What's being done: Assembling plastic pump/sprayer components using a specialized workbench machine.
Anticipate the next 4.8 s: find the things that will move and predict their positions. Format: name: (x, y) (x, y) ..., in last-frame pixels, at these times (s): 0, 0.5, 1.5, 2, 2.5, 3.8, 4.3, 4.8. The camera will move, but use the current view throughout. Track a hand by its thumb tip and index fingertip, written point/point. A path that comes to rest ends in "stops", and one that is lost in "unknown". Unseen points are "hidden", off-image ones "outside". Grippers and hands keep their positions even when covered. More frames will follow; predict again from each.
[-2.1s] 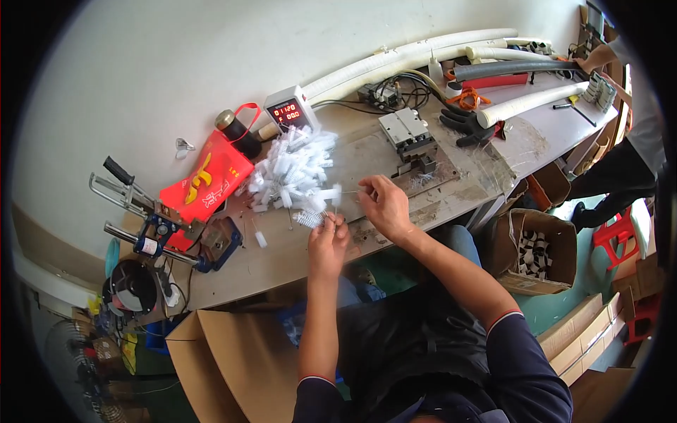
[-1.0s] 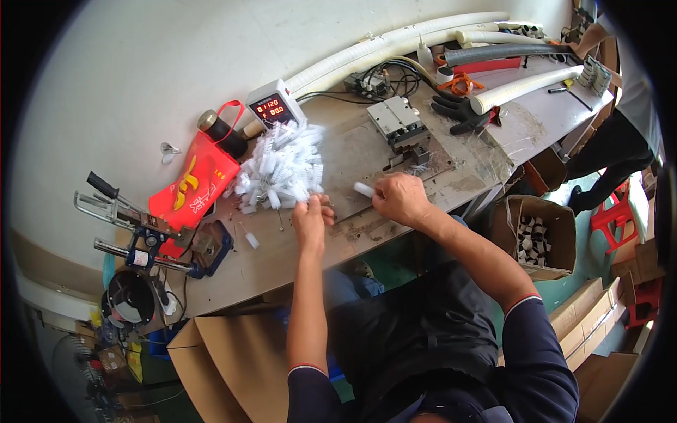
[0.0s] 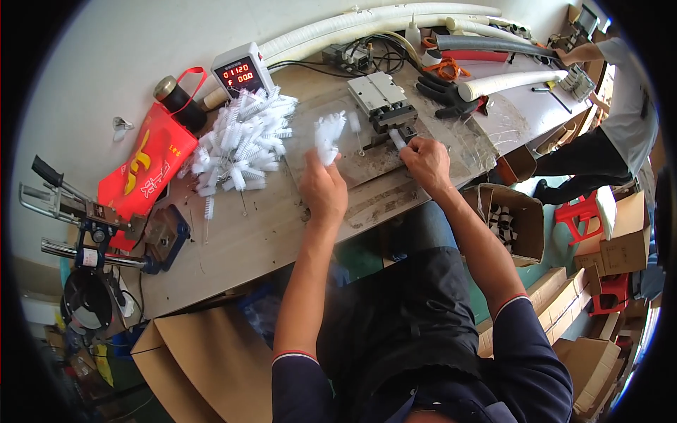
bunch of white bristle brushes: (329, 135) (322, 138) (384, 133) (329, 131) (314, 121) (359, 150) (303, 130) (318, 131)
small white bristle brush: hidden hidden hidden hidden hidden (374, 145) (395, 143) (396, 141)
left hand: (328, 154)/(325, 151) (322, 156)/(317, 150) (368, 149)/(367, 141) (342, 153)/(345, 154) (313, 143)/(304, 137) (373, 164)/(377, 176) (318, 145)/(323, 147) (326, 150)/(328, 149)
right hand: (406, 151)/(408, 155) (406, 150)/(407, 153) (401, 143)/(404, 149) (400, 143)/(403, 150) (397, 144)/(401, 151) (380, 162)/(376, 168) (404, 158)/(404, 165) (405, 153)/(407, 158)

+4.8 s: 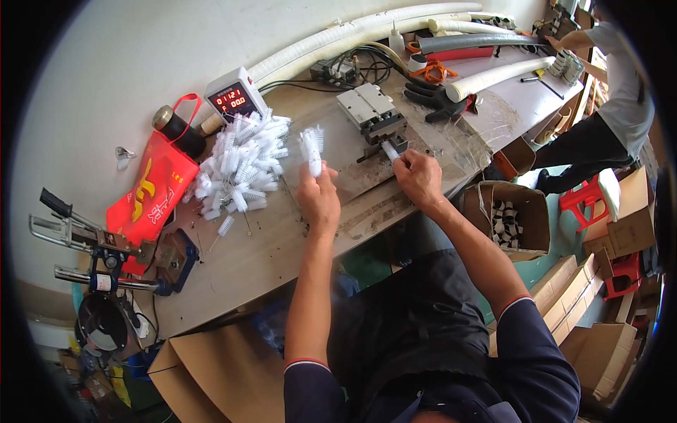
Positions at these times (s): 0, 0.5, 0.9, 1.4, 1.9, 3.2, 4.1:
bunch of white bristle brushes: (312, 148) (308, 151) (319, 150) (372, 143) (359, 149) hidden hidden
left hand: (322, 166)/(324, 164) (316, 166)/(314, 162) (325, 169)/(321, 162) (360, 162)/(358, 154) (346, 174)/(345, 168) (184, 330)/(176, 326) (235, 209)/(223, 201)

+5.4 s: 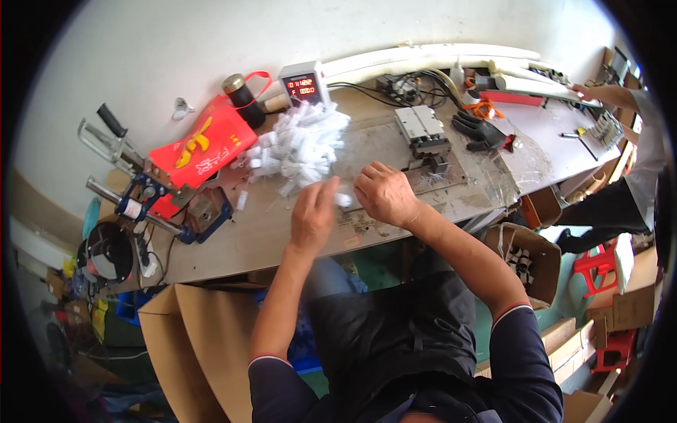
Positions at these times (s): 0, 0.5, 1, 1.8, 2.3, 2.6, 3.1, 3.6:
small white bristle brush: (342, 199) (367, 176) (375, 164) (369, 162) stops
left hand: (328, 199)/(333, 179) (357, 179)/(361, 162) (358, 176)/(353, 158) (357, 176)/(353, 164) (358, 174)/(352, 162) (391, 173)/(384, 165) (407, 171)/(408, 167) (357, 177)/(355, 172)
right hand: (364, 191)/(365, 190) (440, 192)/(442, 194) (437, 183)/(440, 187) (440, 181)/(441, 186) (437, 178)/(437, 183) (437, 178)/(437, 181) (434, 176)/(434, 179) (433, 171)/(434, 175)

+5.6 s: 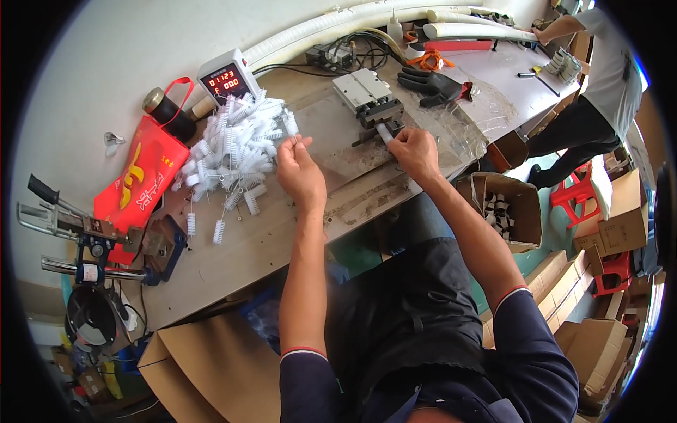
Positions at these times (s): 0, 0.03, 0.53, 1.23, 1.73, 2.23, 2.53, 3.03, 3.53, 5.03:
small bunch of white bristle brushes: (290, 123) (290, 123) (320, 129) (378, 130) (259, 163) (254, 177) (280, 162) (338, 155) (291, 124) (373, 127)
small white bristle brush: hidden hidden hidden hidden hidden hidden hidden (346, 190) (386, 139) hidden
left hand: (297, 146)/(297, 139) (298, 146)/(298, 139) (312, 147)/(309, 143) (360, 144)/(362, 140) (274, 190)/(266, 178) (254, 200)/(251, 193) (273, 187)/(279, 182) (333, 176)/(338, 177) (302, 143)/(304, 142) (355, 143)/(352, 139)
right hand: (393, 144)/(397, 148) (393, 143)/(397, 148) (389, 141)/(393, 145) (390, 137)/(392, 140) (391, 136)/(394, 141) (388, 136)/(393, 139) (368, 147)/(367, 143) (368, 186)/(371, 185) (399, 150)/(402, 153) (391, 141)/(393, 146)

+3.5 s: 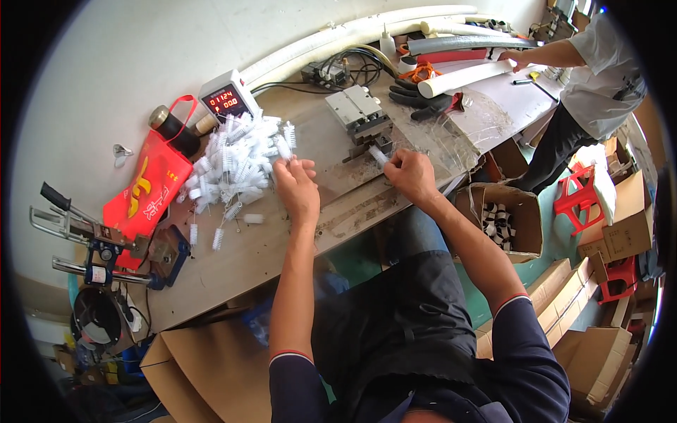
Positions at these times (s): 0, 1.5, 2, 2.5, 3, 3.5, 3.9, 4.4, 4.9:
small bunch of white bristle brushes: (286, 142) (364, 143) (362, 144) (256, 187) (293, 191) (265, 169) (287, 159) (284, 135) (286, 136)
small white bristle brush: hidden hidden hidden hidden hidden (286, 207) (319, 192) (376, 155) (378, 151)
left hand: (296, 160)/(299, 159) (347, 159)/(344, 155) (349, 166)/(348, 160) (255, 208)/(250, 206) (276, 211)/(272, 208) (271, 191)/(275, 193) (301, 180)/(306, 183) (296, 154)/(298, 148) (296, 155)/(300, 151)
right hand: (390, 165)/(394, 168) (382, 157)/(385, 161) (373, 158)/(377, 162) (381, 153)/(385, 156) (379, 155)/(384, 157) (342, 187)/(338, 178) (336, 208)/(335, 203) (384, 166)/(387, 169) (387, 161)/(389, 166)

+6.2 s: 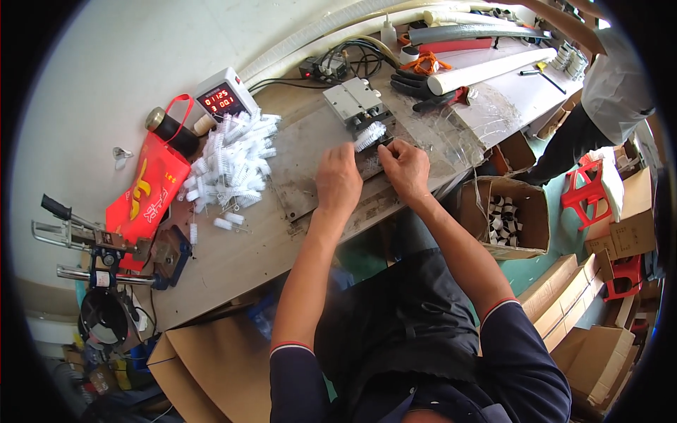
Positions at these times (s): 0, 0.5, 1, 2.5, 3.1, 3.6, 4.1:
small bunch of white bristle brushes: (370, 135) (363, 140) (166, 344) hidden hidden hidden hidden
small white bristle brush: (235, 218) (235, 218) (235, 218) (242, 223) (301, 228) (322, 186) (365, 157)
small white bristle brush: (223, 224) (223, 224) (223, 224) (233, 226) (266, 218) (276, 199) (330, 204)
left hand: (351, 160)/(351, 153) (344, 166)/(343, 162) (184, 359)/(181, 355) (229, 230)/(232, 217) (271, 217)/(267, 210) (288, 191)/(288, 189) (334, 194)/(333, 191)
right hand: (382, 149)/(387, 155) (382, 145)/(388, 150) (383, 144)/(390, 151) (381, 148)/(389, 154) (345, 180)/(346, 175) (323, 207)/(326, 204) (366, 176)/(362, 185)

